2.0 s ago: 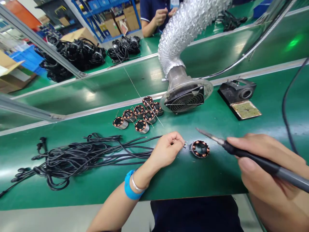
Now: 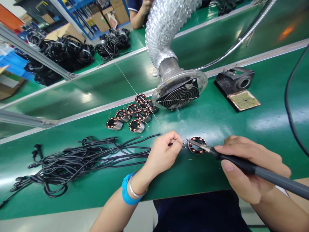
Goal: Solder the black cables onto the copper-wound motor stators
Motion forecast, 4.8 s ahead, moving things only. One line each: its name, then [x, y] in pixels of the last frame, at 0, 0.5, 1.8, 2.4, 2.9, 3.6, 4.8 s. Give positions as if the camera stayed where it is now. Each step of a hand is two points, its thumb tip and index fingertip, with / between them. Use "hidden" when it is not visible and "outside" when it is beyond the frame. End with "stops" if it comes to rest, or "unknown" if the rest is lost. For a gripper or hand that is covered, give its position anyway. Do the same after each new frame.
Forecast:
soldering iron: [250, 168] [254, 166] [206, 149] [256, 169] [252, 162] [249, 186] [250, 184]
right hand: [223, 159]/[217, 148] [227, 155]/[229, 140] [193, 144]/[187, 138] [223, 157]/[217, 144] [225, 155]/[220, 149] [224, 172]/[214, 164] [220, 166]/[210, 153]

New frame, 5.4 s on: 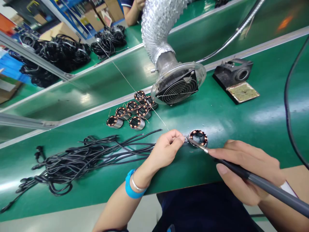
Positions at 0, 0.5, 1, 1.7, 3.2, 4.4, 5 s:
soldering iron: [246, 175] [254, 174] [255, 159] [248, 171] [250, 145] [204, 149] [209, 146]
copper-wound motor stator: [198, 139] [198, 139] [198, 139] [198, 139] [198, 139] [193, 138] [193, 134]
left hand: [184, 136]/[181, 144] [185, 136]/[181, 144] [185, 138]/[182, 145] [185, 137]/[181, 144] [185, 137]/[182, 144] [187, 140]/[183, 150] [185, 139]/[182, 149]
right hand: [222, 161]/[211, 153] [230, 160]/[221, 154] [223, 144]/[232, 132] [223, 158]/[212, 149] [223, 135]/[232, 129] [192, 143]/[186, 142] [194, 139]/[190, 137]

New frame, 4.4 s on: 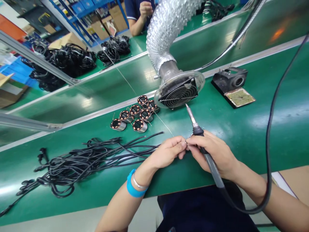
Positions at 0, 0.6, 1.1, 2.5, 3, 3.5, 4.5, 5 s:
soldering iron: [204, 150] [209, 146] [256, 168] [263, 181] [269, 181] [275, 167] outside outside
right hand: [193, 144]/[188, 142] [195, 141]/[191, 138] [226, 156]/[218, 143] [234, 167]/[226, 159] [236, 166]/[228, 158] [243, 151]/[240, 144] outside outside

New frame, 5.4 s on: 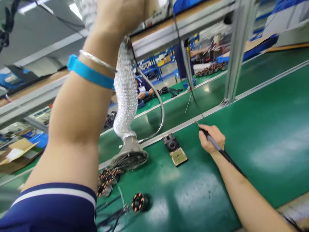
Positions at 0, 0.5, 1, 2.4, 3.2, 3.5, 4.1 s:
soldering iron: [213, 142] [179, 155] [175, 161] [133, 225] [135, 219] stops
copper-wound motor stator: [140, 202] [140, 202] [140, 202] [135, 219] hidden hidden hidden
black cable: [109, 220] [109, 220] [109, 220] outside outside outside outside
round tape-wrapped solder dish: [151, 8] [162, 159] [163, 157] stops
left hand: [158, 77]/[154, 79] [161, 171]/[161, 169] [117, 195]/[122, 191] [126, 227]/[126, 228] [127, 223]/[127, 222] [127, 221]/[129, 222] [128, 224]/[130, 223]
right hand: [200, 130]/[199, 126] [172, 159]/[175, 149] [164, 168]/[167, 156] [132, 221]/[123, 225] [132, 221]/[125, 223] [130, 220]/[124, 222] [131, 221]/[123, 220]

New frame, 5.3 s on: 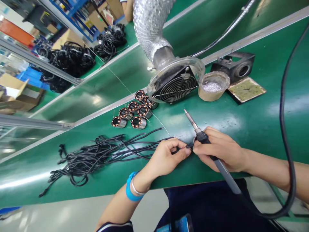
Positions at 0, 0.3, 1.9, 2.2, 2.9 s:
soldering iron: [212, 155] [213, 148] hidden hidden [248, 137]
copper-wound motor stator: [198, 143] [198, 144] hidden hidden [211, 157]
black cable: [140, 157] [139, 158] [88, 189] [119, 178] [122, 174]
copper-wound motor stator: [139, 122] [139, 122] [139, 122] [139, 122] [181, 127]
left hand: [192, 150]/[188, 154] [190, 149]/[187, 155] [14, 175]/[28, 170] [94, 176]/[113, 166] [192, 136]/[175, 126]
right hand: [200, 150]/[194, 152] [196, 147]/[192, 142] unknown

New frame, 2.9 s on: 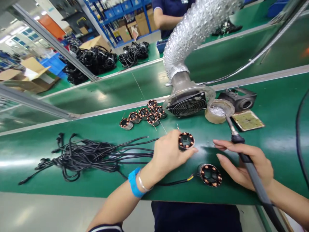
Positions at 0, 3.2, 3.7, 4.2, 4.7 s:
soldering iron: [247, 162] [225, 151] [228, 162] [222, 159] [216, 154]
copper-wound motor stator: [186, 141] [204, 149] [207, 153] [208, 156] [205, 154]
black cable: hidden [40, 213] [139, 170] [140, 165] [138, 165]
left hand: [195, 152]/[180, 139] [112, 151]/[113, 157] [194, 158]/[190, 157] [198, 154]/[190, 152] [195, 152]/[185, 149]
right hand: [219, 157]/[227, 149] [204, 155]/[210, 142] [203, 155]/[205, 152] [199, 150]/[201, 145] [195, 151]/[198, 140]

